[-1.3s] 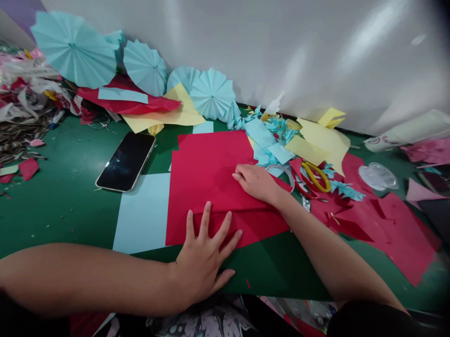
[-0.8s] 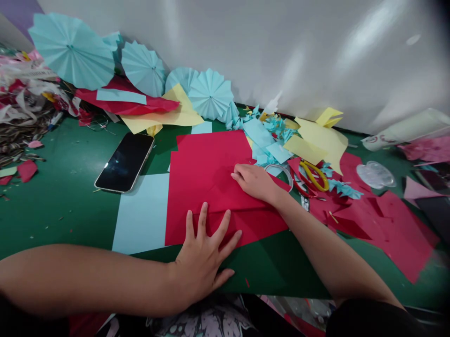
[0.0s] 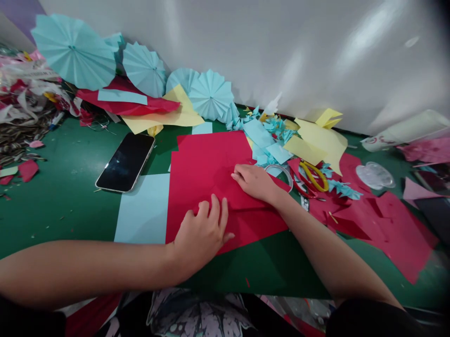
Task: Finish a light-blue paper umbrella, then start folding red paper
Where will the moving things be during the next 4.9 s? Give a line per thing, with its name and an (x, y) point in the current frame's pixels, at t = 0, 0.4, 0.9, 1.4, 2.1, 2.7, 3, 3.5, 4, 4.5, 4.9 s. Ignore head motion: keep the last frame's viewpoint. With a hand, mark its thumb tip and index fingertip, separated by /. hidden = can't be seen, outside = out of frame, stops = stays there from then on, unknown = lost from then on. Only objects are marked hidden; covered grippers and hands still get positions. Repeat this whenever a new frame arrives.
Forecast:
folded red paper sheet: (229, 190) (230, 190) (231, 190) (232, 190) (233, 189) (241, 188) (241, 189) (240, 190) (217, 194) (211, 191) (212, 192)
left hand: (228, 229)/(226, 202) (210, 202)/(214, 200) (232, 214)/(231, 186) (234, 220)/(235, 191) (236, 223)/(247, 202) (234, 223)/(238, 206) (235, 224)/(249, 208) (226, 201)/(232, 179) (198, 197)/(206, 184) (193, 187)/(203, 183) (207, 218)/(214, 190)
right hand: (233, 174)/(236, 179) (233, 174)/(236, 178) (233, 173)/(236, 178) (233, 173)/(235, 177) (233, 176)/(235, 176) (232, 236)/(230, 205) (247, 237)/(249, 206) (248, 236)/(249, 207) (232, 202)/(226, 186) (218, 229)/(205, 209) (217, 237)/(206, 208)

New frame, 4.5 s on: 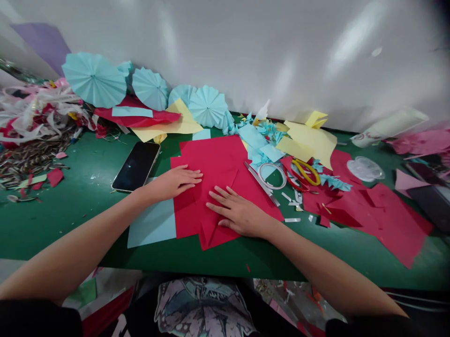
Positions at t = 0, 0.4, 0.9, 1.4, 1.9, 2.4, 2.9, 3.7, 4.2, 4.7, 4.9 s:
left hand: (196, 185)/(204, 182) (209, 211)/(214, 187) (208, 246)/(215, 190) (212, 224)/(217, 191) (214, 238)/(217, 190) (214, 239)/(219, 191) (213, 239)/(221, 193) (203, 193)/(199, 174) (209, 197)/(204, 173) (202, 177)/(200, 180) (201, 176)/(200, 181)
right hand: (219, 221)/(206, 205) (218, 228)/(208, 204) (223, 249)/(207, 222) (228, 273)/(205, 249) (226, 254)/(209, 228) (234, 193)/(228, 177) (231, 192)/(231, 171) (245, 185)/(244, 174) (238, 184)/(243, 169) (244, 183)/(244, 185) (243, 185)/(247, 191)

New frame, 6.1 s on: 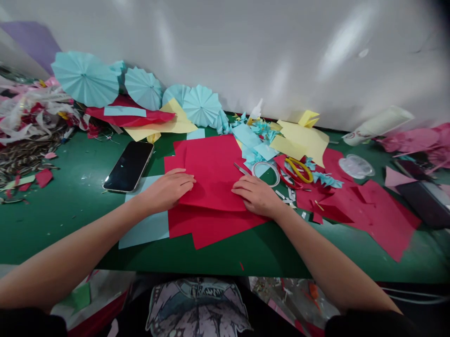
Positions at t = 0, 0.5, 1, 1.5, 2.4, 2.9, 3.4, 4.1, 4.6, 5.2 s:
folded red paper sheet: (209, 183) (208, 173) (207, 173) (206, 173) (205, 173) stops
left hand: (181, 188)/(192, 190) (192, 186)/(180, 190) (191, 182)/(181, 190) (190, 182)/(182, 190) (192, 181)/(182, 190) (191, 184)/(180, 192) (195, 186)/(195, 174) (222, 215)/(223, 190) unknown
right hand: (239, 194)/(231, 192) (233, 190)/(240, 193) (235, 185)/(241, 192) (235, 183)/(238, 189) (234, 180)/(239, 189) (233, 182)/(238, 189) (232, 183)/(238, 190) (237, 183)/(239, 190) (237, 185)/(239, 189) (237, 187)/(239, 190)

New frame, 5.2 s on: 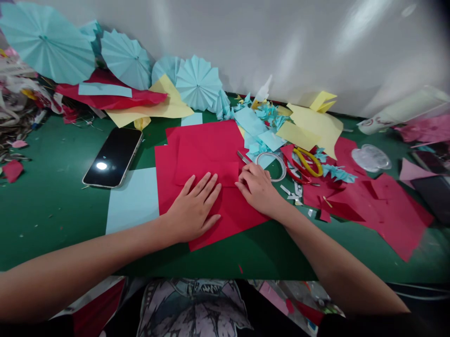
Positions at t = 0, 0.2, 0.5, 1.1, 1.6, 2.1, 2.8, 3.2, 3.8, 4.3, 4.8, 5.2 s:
folded red paper sheet: (200, 168) (200, 169) (201, 169) (201, 168) (201, 169) (201, 170) (200, 171) (201, 170) (201, 169) (206, 174) (210, 176) (216, 180)
right hand: (238, 182)/(240, 184) (238, 182)/(241, 183) (236, 187)/(228, 184) (237, 190)/(226, 186) (237, 194)/(225, 185) (235, 195)/(219, 185) (231, 196)/(217, 186) (233, 195)/(219, 186) (231, 190)/(221, 185) (223, 192)/(210, 190) (225, 193)/(226, 159) (238, 195)/(236, 182)

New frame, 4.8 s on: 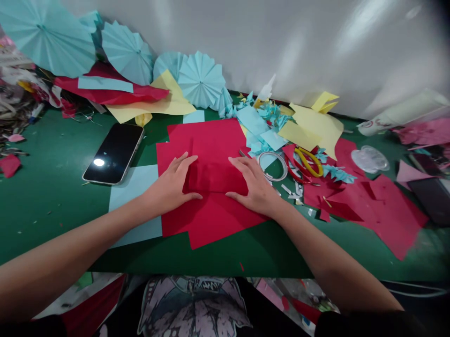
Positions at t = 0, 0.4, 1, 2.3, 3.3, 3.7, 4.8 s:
folded red paper sheet: (212, 174) (219, 178) (216, 177) (210, 181) (212, 190) (211, 193) (209, 199)
left hand: (201, 192)/(197, 158) (203, 193)/(202, 170) (205, 189)/(210, 191) unknown
right hand: (227, 191)/(229, 158) (241, 194)/(239, 180) (276, 167)/(253, 149) (241, 177)/(245, 159) (241, 183)/(243, 198) (239, 186)/(241, 197) (247, 189)/(246, 195)

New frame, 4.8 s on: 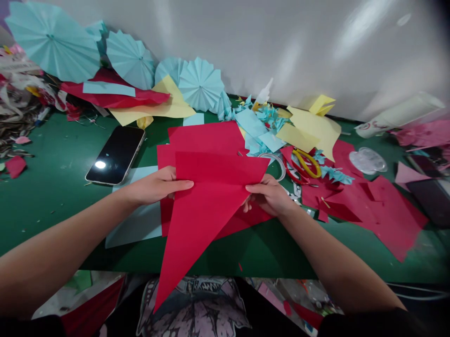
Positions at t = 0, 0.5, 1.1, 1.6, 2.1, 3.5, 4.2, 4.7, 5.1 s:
folded red paper sheet: (207, 198) (205, 215) (202, 221) (211, 238) (207, 230) (241, 207) (249, 211) (236, 154) (231, 179)
left hand: (194, 184)/(197, 193) (199, 189)/(212, 183) (183, 192)/(182, 199) (186, 211)/(195, 224) (204, 200)/(210, 192) (231, 175)/(227, 184) (236, 177)/(227, 193) (213, 144)/(203, 157) (227, 164)/(222, 163)
right hand: (245, 189)/(243, 195) (252, 184)/(242, 188) (262, 196)/(245, 190) (219, 214)/(216, 219) (219, 213)/(218, 216) unknown

